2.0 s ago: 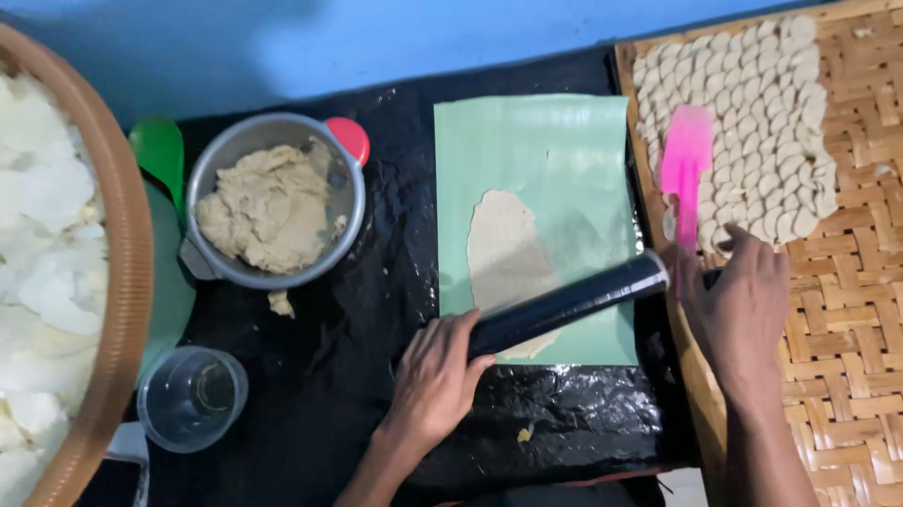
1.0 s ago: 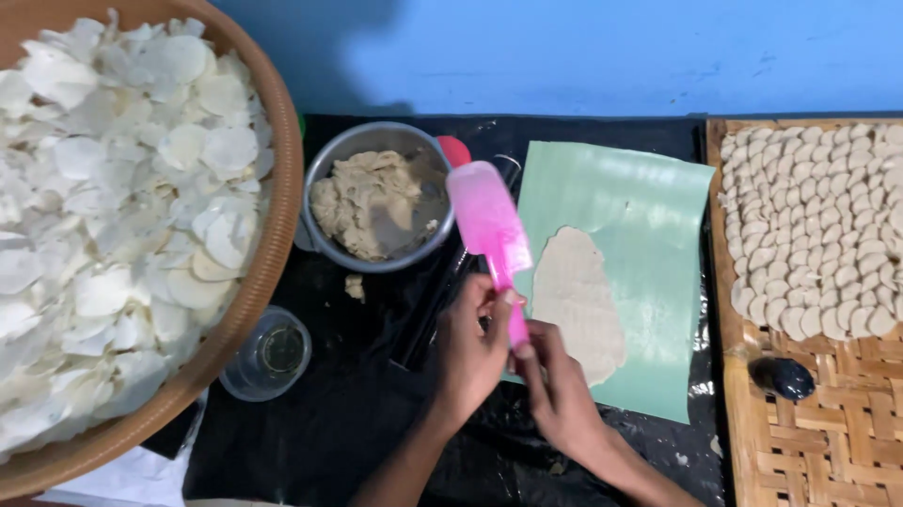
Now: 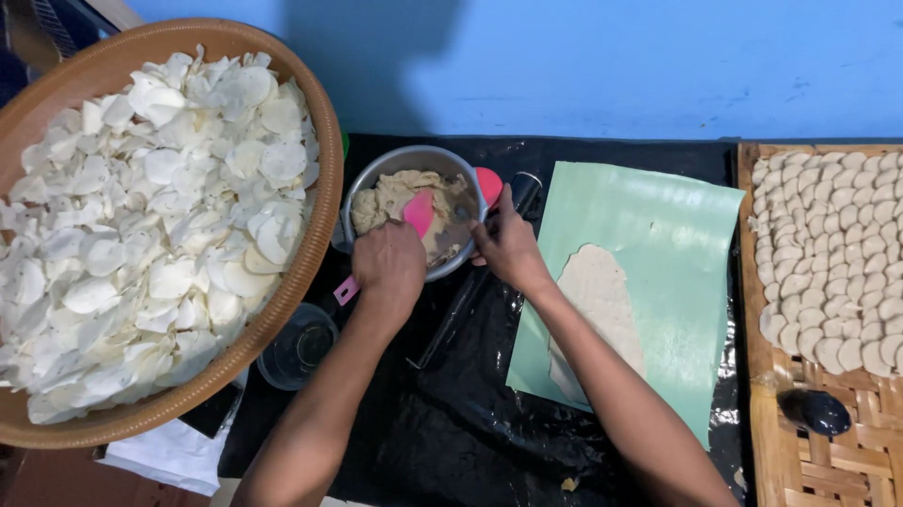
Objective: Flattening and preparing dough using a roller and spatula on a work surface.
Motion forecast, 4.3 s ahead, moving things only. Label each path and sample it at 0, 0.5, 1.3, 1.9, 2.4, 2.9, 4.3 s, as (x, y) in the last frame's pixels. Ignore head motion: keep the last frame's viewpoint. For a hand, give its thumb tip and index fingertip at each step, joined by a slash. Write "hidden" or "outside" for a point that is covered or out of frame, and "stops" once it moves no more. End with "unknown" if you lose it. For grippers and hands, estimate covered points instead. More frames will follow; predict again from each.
pink spatula: (389, 242) (405, 234) (412, 246) (407, 246) (417, 264) (542, 332) (575, 367)
small lump of dough: hidden hidden hidden (470, 202) (471, 195) (626, 291) (670, 332)
left hand: (402, 238)/(400, 245) (433, 212)/(421, 220) (435, 226)/(430, 237) (419, 220)/(410, 242) (418, 243)/(415, 262) (547, 329)/(541, 330) (565, 390)/(587, 350)
right hand: (472, 223)/(506, 183) (474, 224)/(508, 183) (476, 230)/(497, 189) (476, 235)/(507, 188) (495, 257)/(523, 205) (689, 470)/(686, 426) (680, 417)/(676, 391)

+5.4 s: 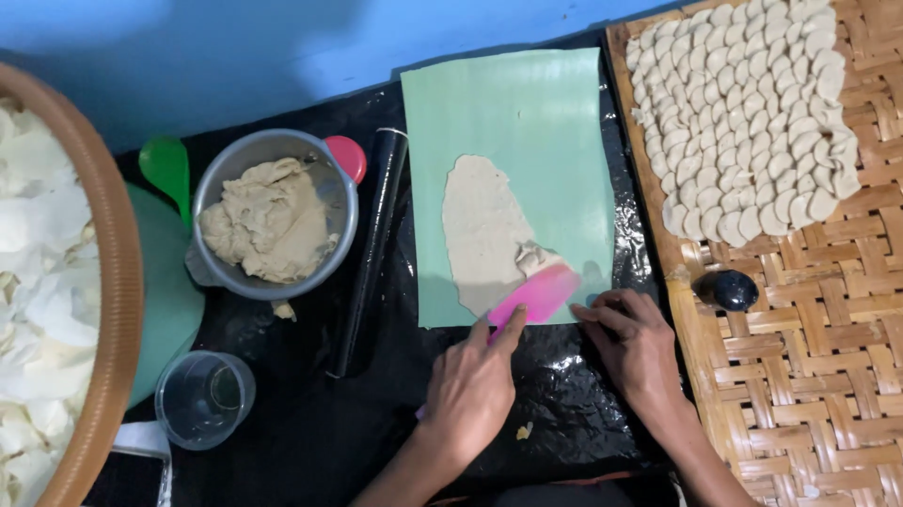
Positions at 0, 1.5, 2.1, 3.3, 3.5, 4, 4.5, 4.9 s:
black rolling pin: (365, 253) (365, 253) (386, 252) (508, 255) (506, 234) (509, 285) (502, 303) (511, 313)
pink spatula: (497, 327) (245, 288) (264, 281) stops
left hand: (491, 361)/(511, 303) (316, 263)/(291, 244) (396, 313)/(352, 283) (494, 224)/(458, 175) (485, 182)/(449, 134) (497, 305)/(474, 251) (475, 318)/(486, 287) (492, 332)/(491, 290)
right hand: (587, 324)/(580, 304) (590, 331)/(576, 306) (592, 339)/(578, 320) (561, 198)/(577, 151) (567, 156)/(591, 109) (573, 285)/(602, 227) (595, 313)/(605, 270) (590, 311)/(593, 272)

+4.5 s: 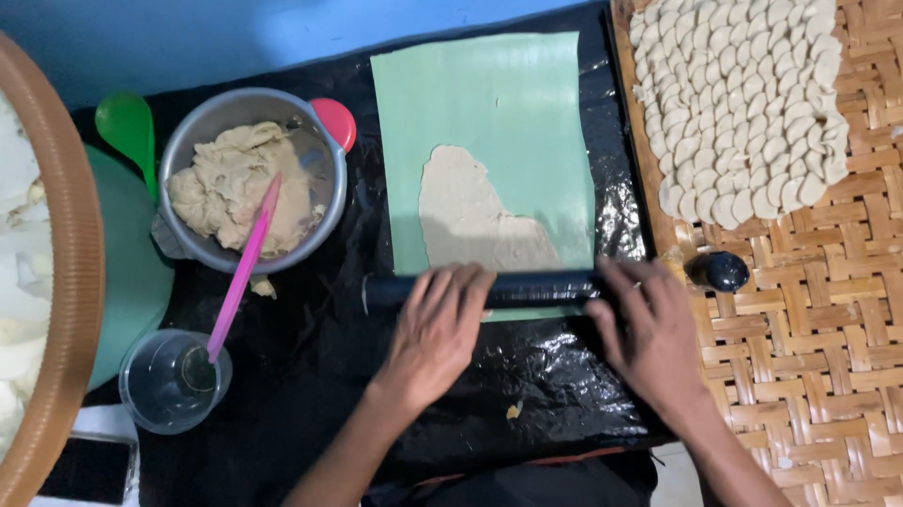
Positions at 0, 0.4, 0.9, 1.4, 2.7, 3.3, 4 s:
black rolling pin: (497, 290) (504, 300) (508, 259) (502, 291) (509, 234) (505, 247) (510, 172)
left hand: (471, 305)/(483, 273) (487, 320)/(488, 276) (510, 234)/(473, 178) (507, 314)/(479, 254) (504, 194)/(466, 140) (510, 248)/(482, 195) (512, 184)/(502, 143)
right hand: (593, 302)/(606, 258) (587, 300)/(592, 260) (575, 217)/(595, 169) (570, 302)/(597, 246) (563, 190)/(579, 141) (560, 239)/(579, 188) (601, 64)/(614, 49)

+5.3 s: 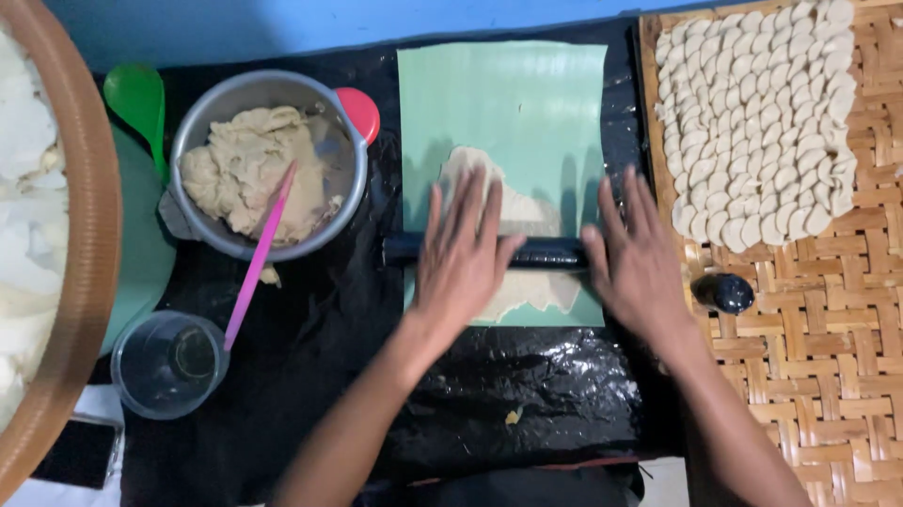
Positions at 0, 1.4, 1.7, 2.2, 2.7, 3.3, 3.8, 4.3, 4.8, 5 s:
black rolling pin: (519, 252) (523, 309) (411, 235) (410, 247) stops
pink spatula: (262, 249) (262, 249) (262, 249) (262, 249) (243, 226) (277, 195) (299, 203) (303, 200) (307, 216) (308, 210)
grey bowl of dough: (268, 166) (268, 166) (268, 166) (268, 166) (289, 158) (334, 153) (330, 160) (331, 153) stops
left hand: (521, 235)/(490, 180) (485, 345)/(475, 312) (419, 284)/(389, 264) (370, 250)/(337, 231) (269, 202)/(256, 193) (285, 166)/(286, 164) (309, 192)/(315, 200) (325, 181)/(332, 192) (343, 178)/(331, 201) (346, 172)/(337, 197)
right hand: (586, 230)/(607, 181) (608, 333)/(633, 293) (598, 328)/(621, 287) (491, 296)/(493, 255) (345, 226)/(373, 172) (420, 149)/(438, 109) (411, 194)/(420, 139) (408, 190)/(416, 145) (404, 195)/(410, 138) (401, 191)/(408, 137)

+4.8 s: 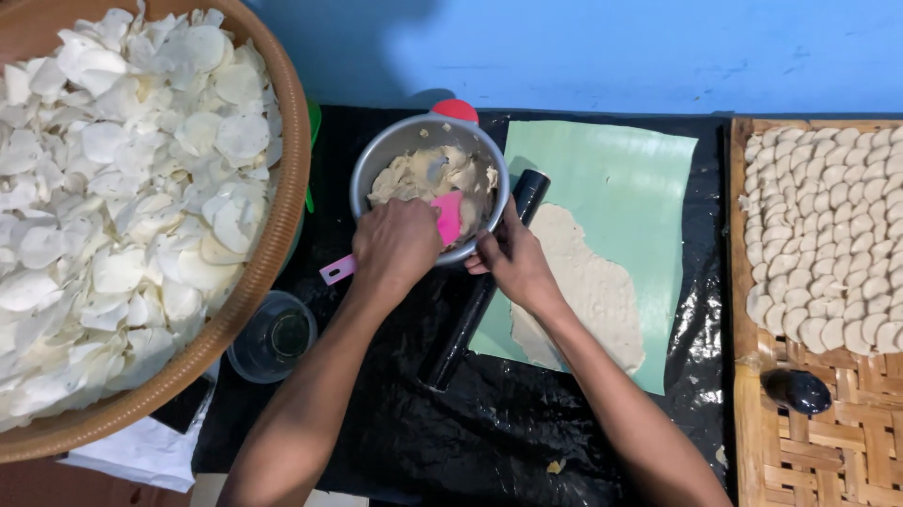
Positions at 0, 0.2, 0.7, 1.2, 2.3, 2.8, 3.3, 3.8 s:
pink spatula: (399, 239) (402, 235) (410, 243) (408, 243) (567, 303) (588, 321) (584, 319) (586, 351)
small lump of dough: (470, 214) (473, 208) (482, 202) (487, 200) (636, 268) (659, 299) (650, 316) (629, 309)
left hand: (437, 213)/(421, 230) (441, 208)/(427, 228) (446, 207)/(433, 225) (447, 222)/(431, 229) (546, 320)/(556, 297) (571, 350)/(609, 303) (549, 334)/(588, 305) (579, 369)/(608, 324)
right hand: (485, 236)/(499, 187) (483, 231)/(497, 186) (480, 233)/(496, 191) (478, 242)/(499, 192) (480, 394)/(472, 371) (445, 386)/(432, 346) (445, 388)/(436, 341) (423, 384)/(425, 341)

